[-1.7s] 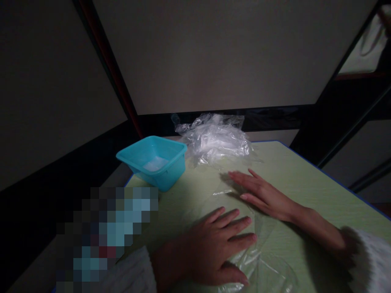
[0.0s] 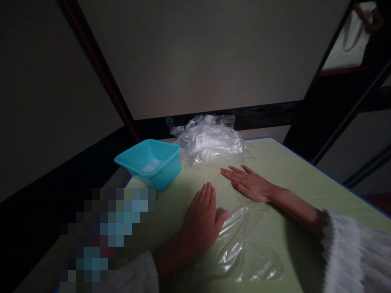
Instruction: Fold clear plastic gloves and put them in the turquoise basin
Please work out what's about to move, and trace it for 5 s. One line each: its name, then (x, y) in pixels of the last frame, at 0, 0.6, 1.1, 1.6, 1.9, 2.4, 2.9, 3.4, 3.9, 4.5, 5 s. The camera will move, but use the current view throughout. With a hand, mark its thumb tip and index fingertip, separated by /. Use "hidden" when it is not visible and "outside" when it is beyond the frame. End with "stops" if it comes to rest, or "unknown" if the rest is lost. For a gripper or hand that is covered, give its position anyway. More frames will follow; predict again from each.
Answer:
clear plastic glove: (231, 220) (226, 208) (228, 207) (228, 205) (227, 207) (228, 209) (228, 210) (227, 210) stops
left hand: (228, 210)/(216, 189) (222, 198)/(214, 180) (222, 198)/(213, 179) (222, 198)/(214, 178) (226, 200)/(223, 185) (238, 219)/(229, 192) (229, 221)/(221, 192) (226, 219)/(218, 190) (259, 243)/(237, 201) (224, 219)/(215, 189) (221, 213)/(218, 185)
right hand: (231, 184)/(219, 173) (237, 174)/(228, 164) (250, 195)/(241, 165) (256, 189)/(245, 166) (236, 191)/(225, 178) (238, 215)/(228, 181) (242, 216)/(232, 178) (256, 269)/(222, 191) (259, 272)/(225, 192) (264, 274)/(224, 195) (241, 202)/(226, 176)

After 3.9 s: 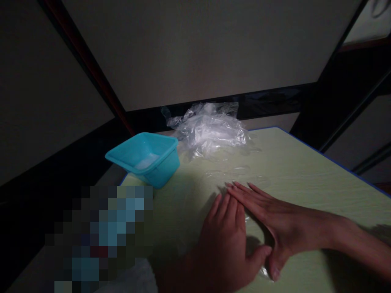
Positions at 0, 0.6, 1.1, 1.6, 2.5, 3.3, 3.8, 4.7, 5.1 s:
left hand: (266, 246)/(241, 199) (226, 218)/(216, 185) (223, 212)/(220, 181) (242, 243)/(242, 203) (266, 205)/(245, 176) (210, 205)/(203, 184) (213, 209)/(204, 185) (230, 188)/(218, 167) (234, 180)/(224, 164)
right hand: (268, 278)/(227, 189) (272, 280)/(226, 193) (246, 201)/(229, 172) (244, 188)/(232, 171) (245, 188)/(232, 173) (246, 187)/(232, 170) (234, 175)/(224, 164) (232, 170)/(222, 161) (233, 171)/(222, 161)

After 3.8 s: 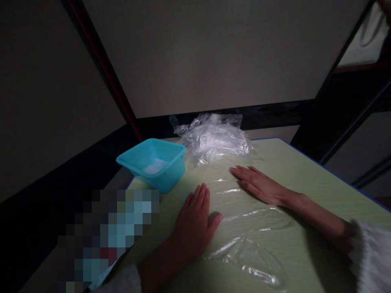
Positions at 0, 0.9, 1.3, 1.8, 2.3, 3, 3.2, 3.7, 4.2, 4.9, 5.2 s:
left hand: (218, 215)/(209, 192) (236, 196)/(224, 175) (239, 188)/(229, 172) (223, 199)/(217, 181) (210, 204)/(205, 186) (231, 215)/(230, 194) (240, 224)/(236, 205) (238, 228)/(232, 203) (213, 213)/(211, 189) (220, 221)/(219, 194) (222, 224)/(221, 196)
right hand: (238, 183)/(229, 172) (237, 178)/(226, 169) (237, 179)/(226, 168) (237, 179)/(227, 169) (237, 178)/(227, 169) (233, 199)/(223, 179) (241, 248)/(217, 195) (259, 279)/(217, 202) (262, 282)/(216, 207) (229, 205)/(217, 181) (226, 198)/(220, 177)

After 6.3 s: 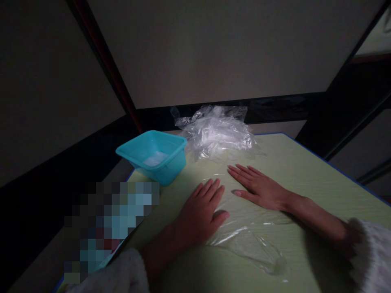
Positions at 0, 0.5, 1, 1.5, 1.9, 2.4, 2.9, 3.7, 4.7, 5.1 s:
left hand: (226, 215)/(224, 189) (224, 222)/(221, 190) (224, 218)/(219, 186) (238, 220)/(229, 191) (238, 223)/(230, 195) (234, 221)/(228, 193) (211, 206)/(205, 180) (226, 235)/(224, 192) (231, 250)/(223, 194) (233, 249)/(225, 191)

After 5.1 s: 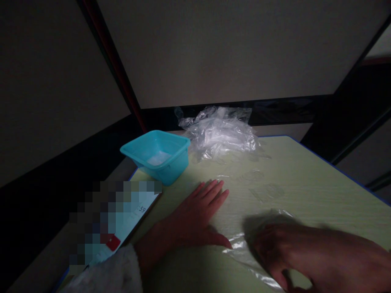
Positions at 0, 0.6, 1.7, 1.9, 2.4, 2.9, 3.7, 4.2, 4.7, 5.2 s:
clear plastic glove: (241, 212) (241, 211) (239, 208) (239, 208) (240, 206) (241, 206) (242, 208) (244, 209) (248, 210) (250, 208)
left hand: (236, 252)/(227, 192) (230, 250)/(230, 200) (227, 219)/(236, 207) (228, 222)/(236, 203) (227, 225)/(237, 214) (242, 259)/(246, 218) (232, 236)/(232, 199) (234, 242)/(234, 202) (241, 247)/(237, 205) (241, 248)/(238, 205)

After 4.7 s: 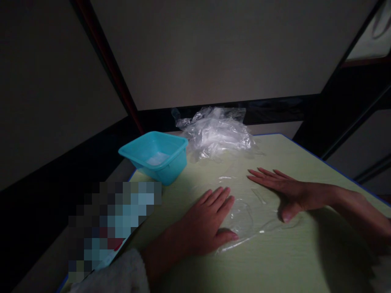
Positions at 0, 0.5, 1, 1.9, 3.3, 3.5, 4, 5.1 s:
right hand: (279, 223)/(246, 178) (275, 192)/(262, 160) (278, 187)/(273, 159) (294, 222)/(262, 172) unknown

